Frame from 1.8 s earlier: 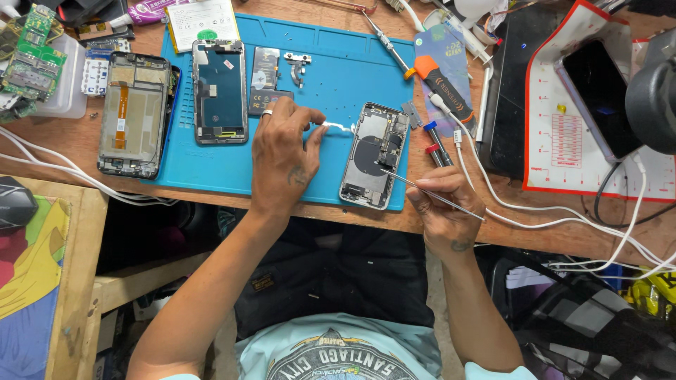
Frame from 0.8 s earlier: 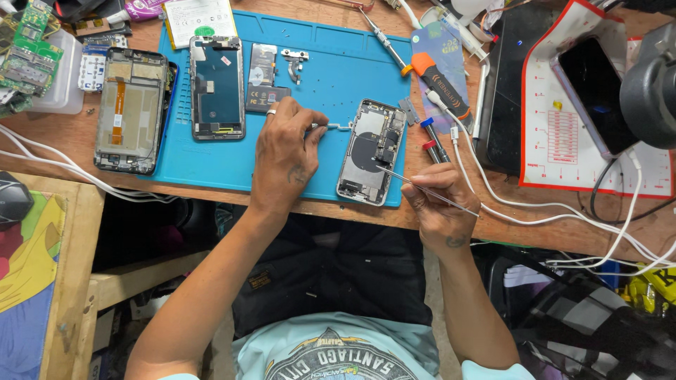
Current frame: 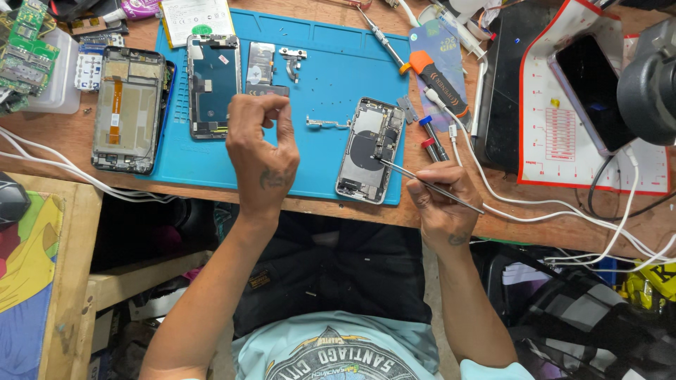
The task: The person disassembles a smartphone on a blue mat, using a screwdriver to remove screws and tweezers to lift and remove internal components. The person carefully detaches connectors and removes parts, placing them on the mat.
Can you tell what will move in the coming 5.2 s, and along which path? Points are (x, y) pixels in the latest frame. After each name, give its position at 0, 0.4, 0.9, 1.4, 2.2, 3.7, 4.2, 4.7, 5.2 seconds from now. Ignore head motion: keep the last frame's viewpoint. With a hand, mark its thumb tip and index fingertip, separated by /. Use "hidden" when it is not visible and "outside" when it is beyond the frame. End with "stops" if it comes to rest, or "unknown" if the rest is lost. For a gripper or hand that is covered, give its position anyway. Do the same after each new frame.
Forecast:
silver metal tweezers: (429, 185) (458, 178) (482, 157) (435, 162) (417, 144) stops
red-capped precision screwdriver: (435, 155) (435, 155) (435, 155) (435, 155) (435, 155) (451, 159) (452, 161) (451, 160) (446, 168)
opened silver phone chassis: (370, 151) (370, 151) (370, 151) (384, 144) (390, 148) (385, 150) stops
small black phone speaker module: (370, 191) (370, 191) (370, 191) (386, 183) (395, 187) (397, 192) stops
left hand: (288, 108)/(287, 106) (316, 159)/(314, 146) (351, 173)/(352, 158) (355, 183)/(361, 171) (376, 199)/(369, 181) (373, 206)/(368, 182) (371, 195)/(370, 184) (368, 190)/(367, 180) (370, 191)/(365, 178)
right hand: (412, 184)/(423, 179) (443, 174)/(445, 161) (447, 178)/(453, 165) (426, 185)/(434, 159) (483, 161)/(490, 146) (439, 172)/(484, 138) (439, 176)/(480, 143) (436, 174)/(472, 140) (440, 174)/(452, 151)

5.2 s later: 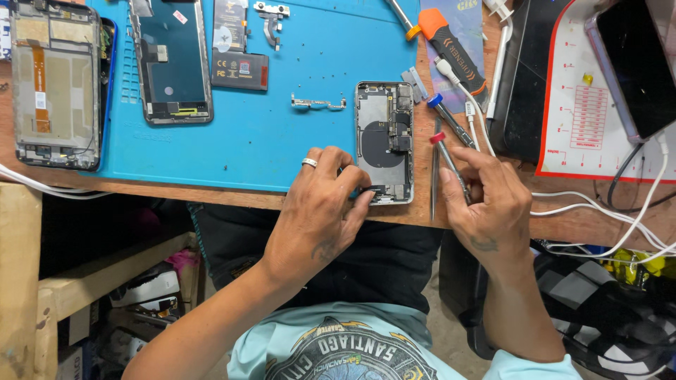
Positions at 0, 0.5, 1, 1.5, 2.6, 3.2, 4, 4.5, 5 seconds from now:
red-capped precision screwdriver: (452, 169) (437, 151) stops
tiny silver metal clip: hidden (390, 191) hidden hidden hidden hidden (371, 42) stops
right hand: (443, 173)/(460, 149) (399, 195)/(404, 185) (395, 196)/(394, 185) (393, 196)/(393, 184) (404, 162)/(409, 152) (374, 41)/(379, 36) (404, 70)/(403, 66) (406, 153)/(401, 143) (396, 182)/(391, 166)

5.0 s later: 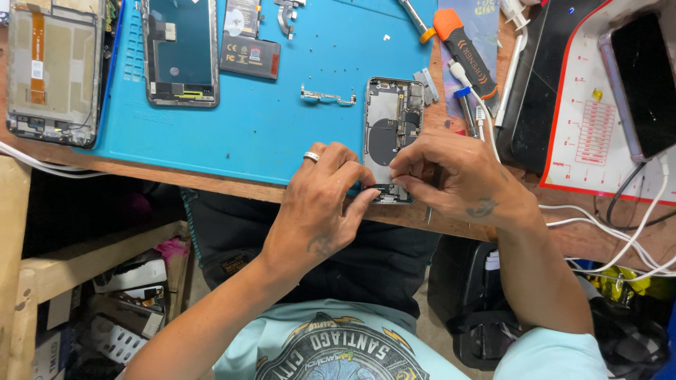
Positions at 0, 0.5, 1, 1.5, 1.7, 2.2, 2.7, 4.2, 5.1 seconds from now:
silver metal tweezers: (430, 214) (430, 214) (430, 214) (430, 214) (425, 160) (459, 154) (473, 204) (454, 227) (437, 233)
right hand: (401, 182)/(398, 165) (436, 192)/(433, 180) (435, 174)/(443, 160) (426, 189)/(437, 166) (433, 191)/(432, 167) (462, 181)/(470, 148) (434, 199)/(454, 188) (412, 205)/(426, 206) (401, 210)/(417, 215)

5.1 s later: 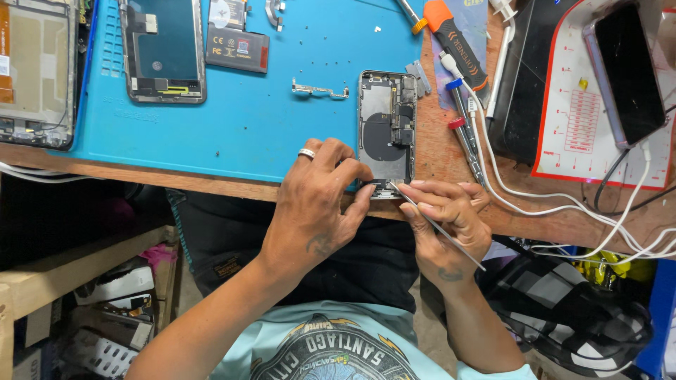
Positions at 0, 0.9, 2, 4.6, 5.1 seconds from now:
silver metal tweezers: (438, 227) (446, 216) (451, 208) hidden hidden
left hand: (368, 188)/(363, 178) (365, 189)/(358, 182) (367, 191)/(358, 184) (458, 276)/(455, 269) (388, 202)/(390, 191)
right hand: (401, 205)/(417, 209) (404, 197)/(417, 203) (404, 200)/(412, 196) unknown

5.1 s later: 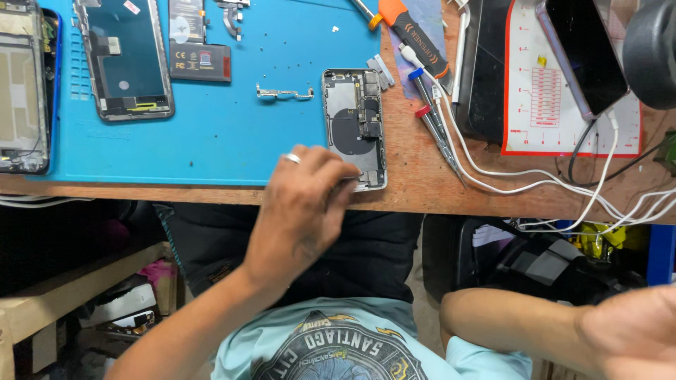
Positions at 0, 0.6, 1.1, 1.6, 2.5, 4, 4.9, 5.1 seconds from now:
silver metal tweezers: hidden hidden (466, 230) (436, 207) (441, 203) (453, 195) (500, 183) (403, 180)
left hand: (354, 192)/(354, 181) (359, 179)/(352, 174) (346, 185)/(340, 169) (342, 184)/(335, 174) (344, 179)/(336, 167) (365, 192)/(361, 170) stops
right hand: outside (614, 307)/(638, 298) (427, 217)/(421, 202) (399, 199)/(397, 189) (400, 195)/(405, 184) (419, 192)/(420, 179) (447, 181)/(429, 174) (404, 178)/(390, 159)

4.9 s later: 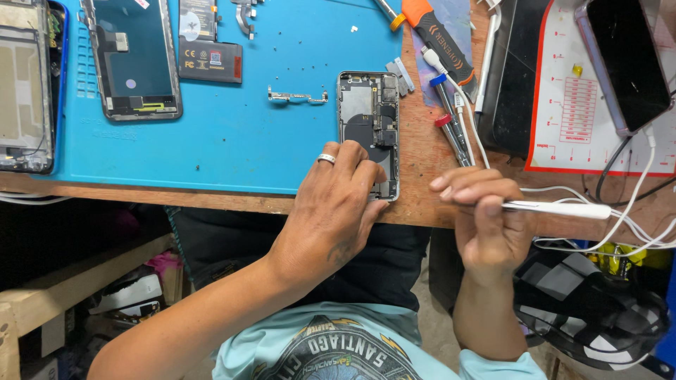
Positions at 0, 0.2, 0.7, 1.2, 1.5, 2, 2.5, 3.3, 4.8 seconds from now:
silver metal tweezers: (533, 207) (423, 192) (406, 191) (405, 189) (407, 191) (412, 189) (417, 184) (443, 132) (384, 29)
small black phone speaker module: (386, 188) (386, 188) (386, 188) (386, 188) (381, 191) (384, 192) (386, 190) (407, 135) hidden
left hand: (380, 205)/(379, 178) (379, 205)/(380, 178) (365, 204)/(364, 174) (354, 199)/(350, 188) (354, 197)/(349, 186) (353, 197)/(347, 186) (354, 197)/(348, 187) (352, 202)/(350, 190) (354, 204)/(349, 190)
right hand: (474, 201)/(454, 190) (424, 189)/(411, 169) (406, 195)/(394, 177) (403, 193)/(393, 181) (408, 195)/(397, 187) (410, 194)/(402, 190) (407, 186)/(404, 182) (422, 136)/(426, 127) (374, 36)/(381, 21)

